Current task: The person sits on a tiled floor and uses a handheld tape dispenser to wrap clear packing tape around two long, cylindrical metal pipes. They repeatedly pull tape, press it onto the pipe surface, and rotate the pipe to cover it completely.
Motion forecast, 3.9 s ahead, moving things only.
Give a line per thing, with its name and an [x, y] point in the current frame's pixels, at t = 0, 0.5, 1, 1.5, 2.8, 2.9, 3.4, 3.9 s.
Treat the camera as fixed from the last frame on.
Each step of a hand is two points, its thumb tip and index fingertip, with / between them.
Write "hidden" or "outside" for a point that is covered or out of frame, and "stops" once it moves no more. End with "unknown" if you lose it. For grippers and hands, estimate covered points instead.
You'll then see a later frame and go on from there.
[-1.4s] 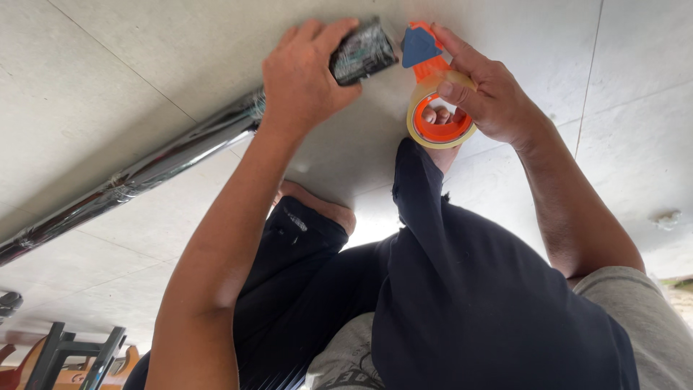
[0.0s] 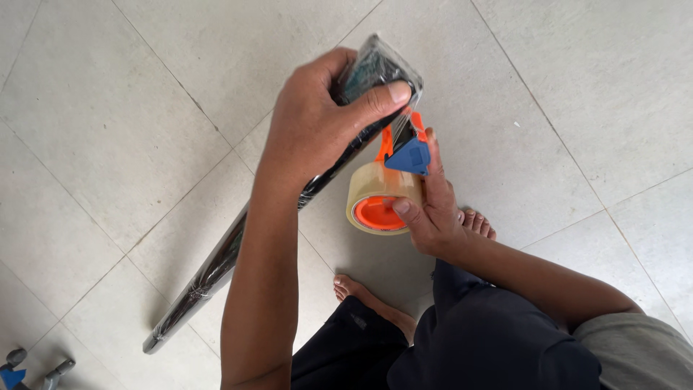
long black plastic-wrapped pipe bundle: [284, 208] [281, 200] [269, 203] [284, 198] [296, 242] [296, 242] [290, 234] [298, 264]
orange and blue tape dispenser with clear tape: [392, 181] [381, 182] [388, 207] [404, 212] [462, 172] stops
left hand: [403, 96]/[376, 92] [403, 84]/[377, 77] [412, 135]/[375, 50] [405, 118]/[395, 60] [395, 190]/[367, 149] [407, 200]/[385, 157] [400, 184]/[381, 152] [378, 251]/[396, 219]
right hand: [401, 201]/[433, 134] [390, 201]/[420, 140] [395, 213]/[396, 153] [394, 223]/[385, 187] [463, 168]/[474, 137] stops

